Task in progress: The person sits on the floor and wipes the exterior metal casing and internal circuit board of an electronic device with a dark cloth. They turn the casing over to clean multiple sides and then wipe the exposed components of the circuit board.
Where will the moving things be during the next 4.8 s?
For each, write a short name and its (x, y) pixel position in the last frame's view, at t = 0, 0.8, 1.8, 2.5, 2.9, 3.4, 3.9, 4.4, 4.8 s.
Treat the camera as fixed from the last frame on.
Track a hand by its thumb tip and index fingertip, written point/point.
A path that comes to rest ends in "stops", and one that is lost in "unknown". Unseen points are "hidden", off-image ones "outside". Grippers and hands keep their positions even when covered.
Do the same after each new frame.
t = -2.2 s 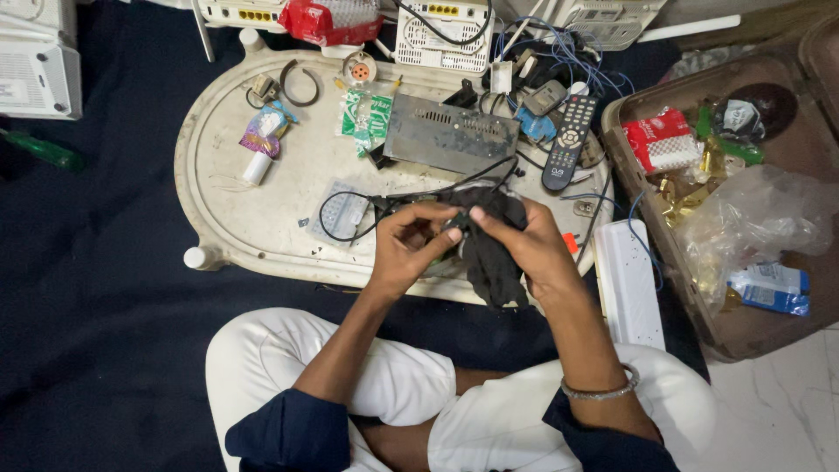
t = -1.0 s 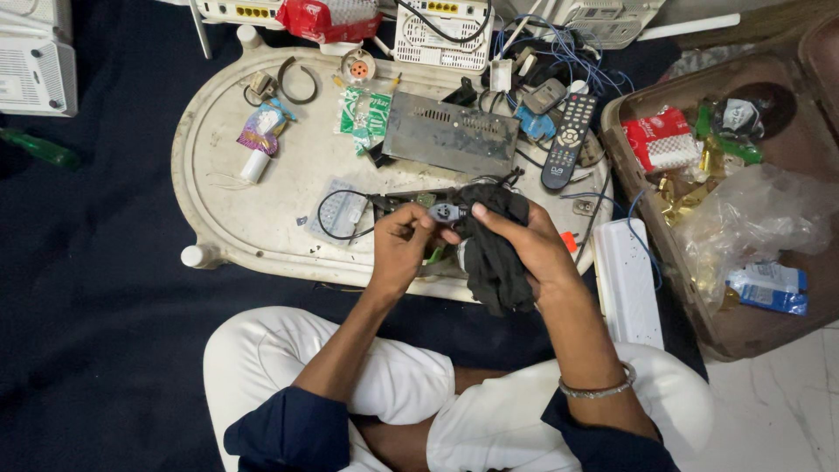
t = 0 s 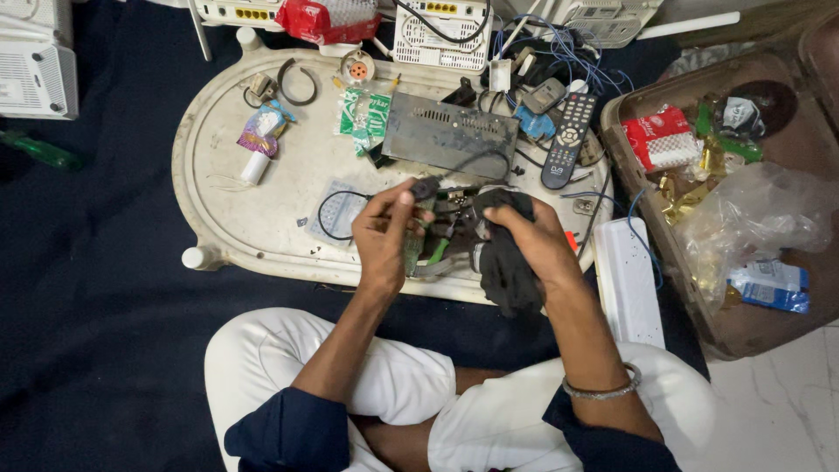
dark cloth: (506, 260) (508, 251) (494, 250) (478, 253) (478, 261) (478, 262) (484, 256) (484, 256) (501, 247)
black power cord: (426, 187) (438, 192) (432, 192) (463, 178) (454, 187) (467, 197) (463, 210) (441, 223) (527, 142)
left hand: (408, 198)/(414, 184) (392, 199)/(385, 178) (366, 230)/(369, 182) (424, 203)/(434, 196) (409, 200)/(427, 192) (449, 222)/(452, 206) (419, 209)/(401, 196) (401, 209)/(391, 193) (420, 210)/(383, 195)
right hand: (487, 207)/(482, 208) (492, 194)/(491, 208) (477, 204)/(477, 205) (463, 220)/(470, 200) (456, 229)/(463, 211) (452, 221)/(463, 211) (462, 246)/(473, 218) (461, 252)/(462, 220) (500, 193)/(562, 159)

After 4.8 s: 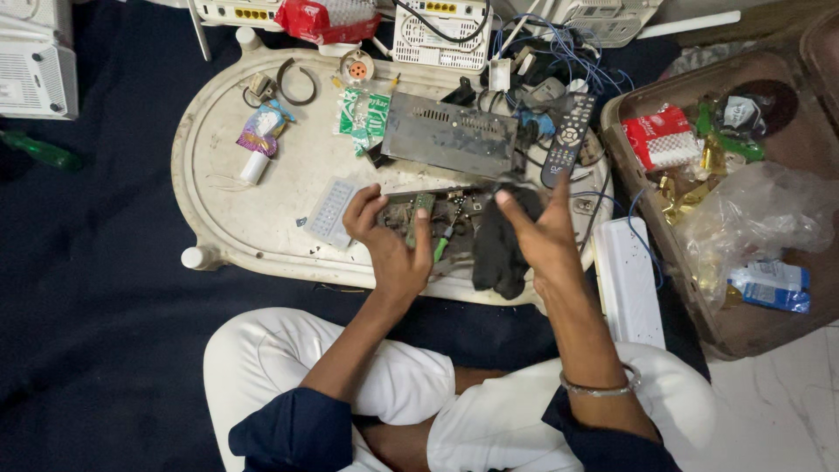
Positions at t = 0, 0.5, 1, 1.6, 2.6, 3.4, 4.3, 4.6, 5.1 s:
dark cloth: (499, 246) (504, 286) (499, 299) (496, 298) (498, 291) (521, 225) (513, 292) (514, 268) (506, 280)
black power cord: (524, 142) (538, 112) stops
small light green screwdriver: (442, 244) (442, 244) (444, 241) (430, 191) (371, 198) hidden (364, 230) stops
narrow green circuit board: (419, 220) (419, 220) (419, 220) (419, 220) (419, 220) (429, 183) hidden hidden (436, 182)
left hand: (418, 210)/(380, 196) (439, 226)/(430, 208) (446, 256)/(433, 239) (435, 203)/(428, 194) (411, 219)/(392, 219) (424, 205)/(413, 174) (423, 223)/(448, 184) (419, 221)/(442, 188) (408, 220)/(422, 167)
right hand: (498, 193)/(560, 159) (477, 274)/(490, 235) (476, 303)/(469, 252) (462, 278)/(470, 255) (475, 268)/(483, 241) (508, 232)/(529, 215) (492, 281)/(488, 238) (507, 247)/(514, 231) (492, 242)/(508, 235)

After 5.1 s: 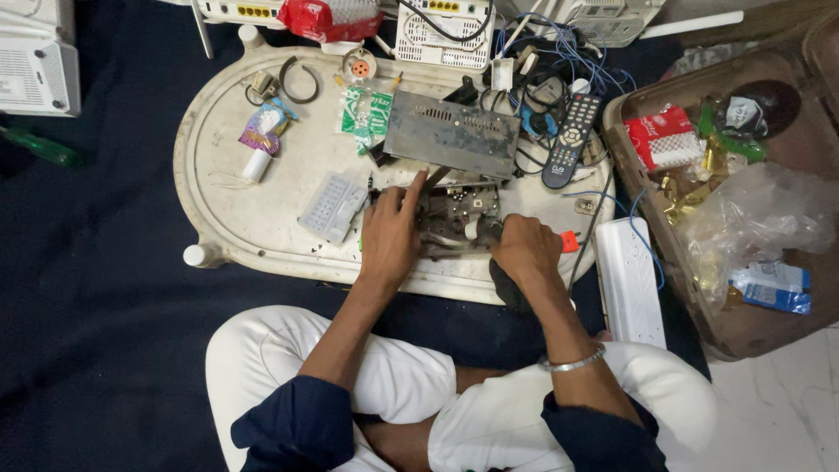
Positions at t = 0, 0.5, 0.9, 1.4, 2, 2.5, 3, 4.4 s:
dark cloth: (506, 279) (512, 229) (511, 221) (524, 197) (516, 182) (527, 217) (515, 177) (509, 202)
open metal device chassis with circuit boards: (439, 220) (453, 202) (455, 204) (446, 193) (446, 203) (456, 223) (448, 215) (450, 218)
narrow green circuit board: (434, 180) (395, 180) (417, 194) hidden hidden (421, 200) (408, 198) (409, 200)
left hand: (408, 219)/(422, 166) (425, 201)/(391, 175) (439, 221)/(420, 198) (420, 205)/(425, 191) (421, 221)/(418, 180) (440, 241)/(441, 190) (433, 236)/(432, 185) (430, 247)/(430, 185)
right hand: (491, 241)/(508, 235) (524, 201)/(527, 169) (512, 188)/(522, 168) (521, 185)/(543, 161) (501, 183)/(529, 150) (536, 197)/(536, 186) (504, 214)/(486, 181) (505, 210)/(496, 191)

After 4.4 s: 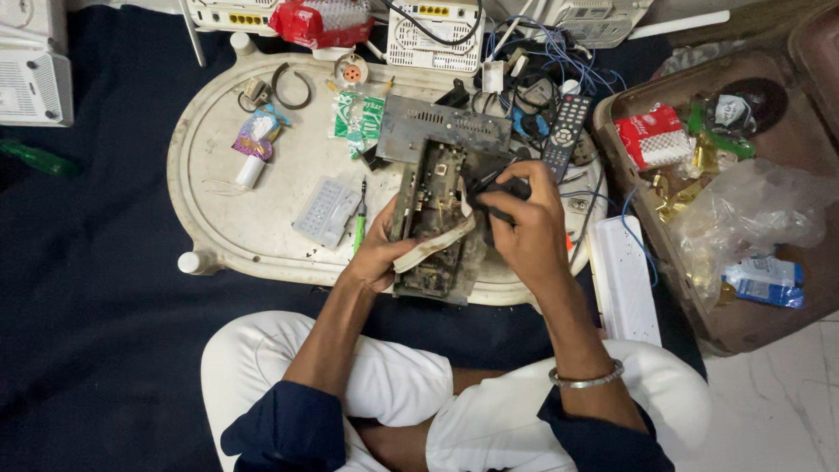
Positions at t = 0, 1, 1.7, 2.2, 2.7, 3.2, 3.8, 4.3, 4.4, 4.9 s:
dark cloth: (501, 203) (554, 207) (484, 182) (501, 210) (471, 192) (482, 206) (471, 211) (482, 216) (499, 200) (469, 213)
open metal device chassis with circuit boards: (443, 220) (444, 216) (428, 203) (427, 199) (427, 199) (440, 213) (426, 198) (425, 194) (427, 195) (420, 190)
left hand: (423, 250)/(424, 188) (422, 241)/(422, 185) (415, 228)/(402, 182) (410, 226)/(395, 177) (413, 228)/(398, 177) (429, 237)/(415, 189) (412, 229)/(399, 185) (410, 219)/(399, 180) (412, 222)/(401, 180) (404, 220)/(391, 178)
right hand: (497, 211)/(487, 193) (599, 183)/(612, 168) (486, 214)/(487, 192) (510, 209)/(511, 176) (467, 230)/(453, 189) (480, 229)/(473, 192) (479, 232)/(472, 202) (475, 221)/(484, 200) (491, 199)/(504, 182) (472, 242)/(462, 214)

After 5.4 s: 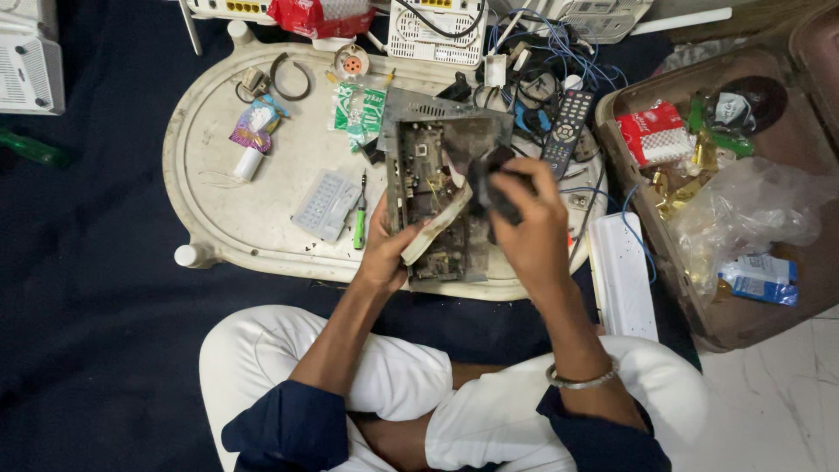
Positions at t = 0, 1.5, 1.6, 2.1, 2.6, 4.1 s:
dark cloth: (496, 186) (501, 211) (501, 209) (515, 192) (505, 184) (514, 184)
open metal device chassis with circuit boards: (440, 199) (459, 202) (458, 196) (453, 191) (462, 200) (462, 194)
left hand: (426, 226)/(414, 181) (431, 233)/(420, 184) (435, 231)/(421, 184) (429, 222)/(415, 187) (456, 231)/(429, 192) (461, 230)/(428, 208)
right hand: (495, 207)/(493, 178) (499, 228)/(499, 200) (497, 229)/(502, 200) (509, 213)/(519, 180) (489, 184)/(504, 165) (512, 193)/(518, 164)

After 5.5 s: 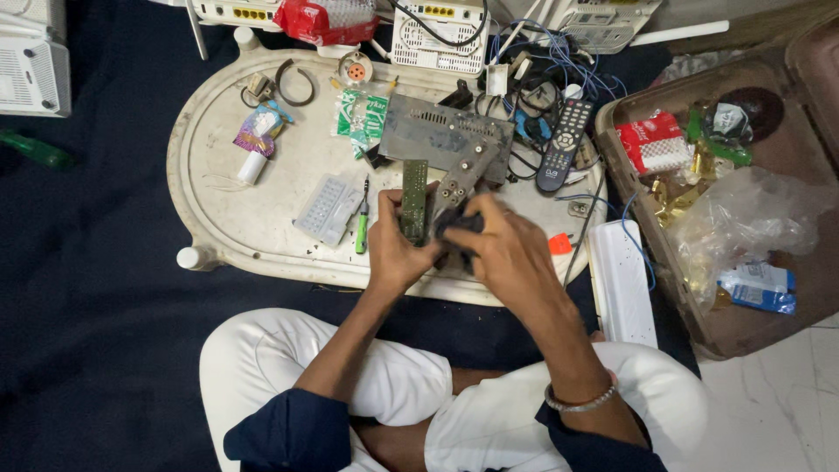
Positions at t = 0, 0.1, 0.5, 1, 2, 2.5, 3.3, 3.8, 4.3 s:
dark cloth: (461, 232) (462, 228) (505, 193) (503, 175) (548, 181) (486, 247) (529, 183) (528, 195) (512, 186)
open metal device chassis with circuit boards: (461, 197) (462, 194) (460, 198) (461, 208) (428, 196) (433, 200) (444, 221) (457, 235) (457, 231)
narrow green circuit board: (414, 201) (413, 199) (420, 205) (420, 217) (371, 187) hidden hidden hidden hidden
left hand: (446, 231)/(410, 195) (446, 229)/(406, 197) (434, 233)/(412, 191) (432, 242)/(431, 206) (410, 205)/(404, 187) (390, 194)/(417, 186) (396, 209)/(430, 209) (427, 213)/(443, 202) (430, 215)/(446, 197)
right hand: (476, 251)/(449, 230) (478, 245)/(452, 226) (506, 223)/(499, 191) (518, 218)/(501, 181) (569, 196)/(564, 159) (485, 266)/(488, 248) (547, 195)/(562, 154) (538, 201)/(537, 169) (519, 215)/(525, 176)

